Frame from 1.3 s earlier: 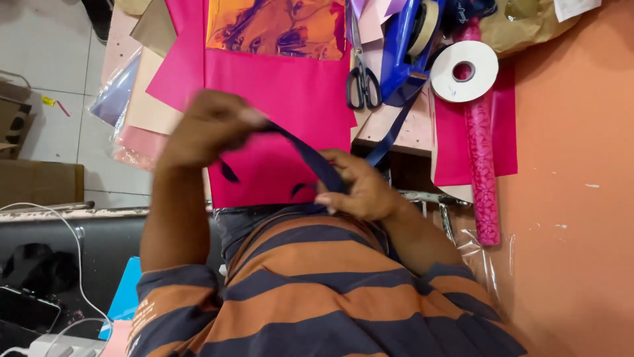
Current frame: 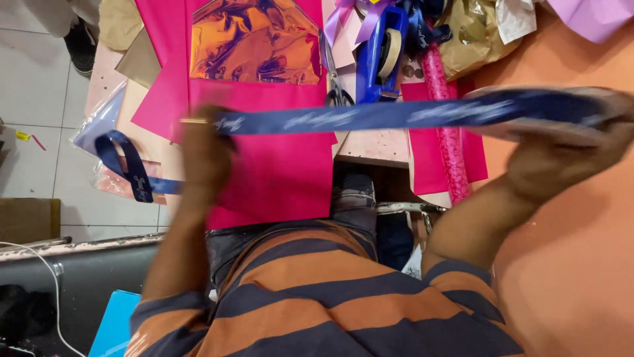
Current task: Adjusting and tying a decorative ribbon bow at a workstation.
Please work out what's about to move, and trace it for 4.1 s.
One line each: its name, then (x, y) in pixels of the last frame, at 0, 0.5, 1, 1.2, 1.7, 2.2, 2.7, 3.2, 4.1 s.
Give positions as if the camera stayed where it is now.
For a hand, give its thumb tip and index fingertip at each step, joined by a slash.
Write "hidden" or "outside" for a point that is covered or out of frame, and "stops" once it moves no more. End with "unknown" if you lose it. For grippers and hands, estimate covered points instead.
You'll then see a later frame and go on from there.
white ribbon spool: (543, 114) (513, 94) (449, 114) (416, 138) (410, 144) (440, 112) (415, 82) (410, 86) (410, 86)
navy printed ribbon: (312, 120) (252, 176) (227, 182) (295, 178) (298, 183) (227, 147) (256, 162) (278, 196) (312, 182)
right hand: (570, 117)/(578, 104) (513, 101)/(543, 79) (454, 124)/(447, 85) (413, 146)/(403, 110) (408, 147)/(405, 107) (446, 118)/(433, 85) (401, 88)/(404, 59) (319, 197)/(313, 194) (324, 163)/(328, 156)

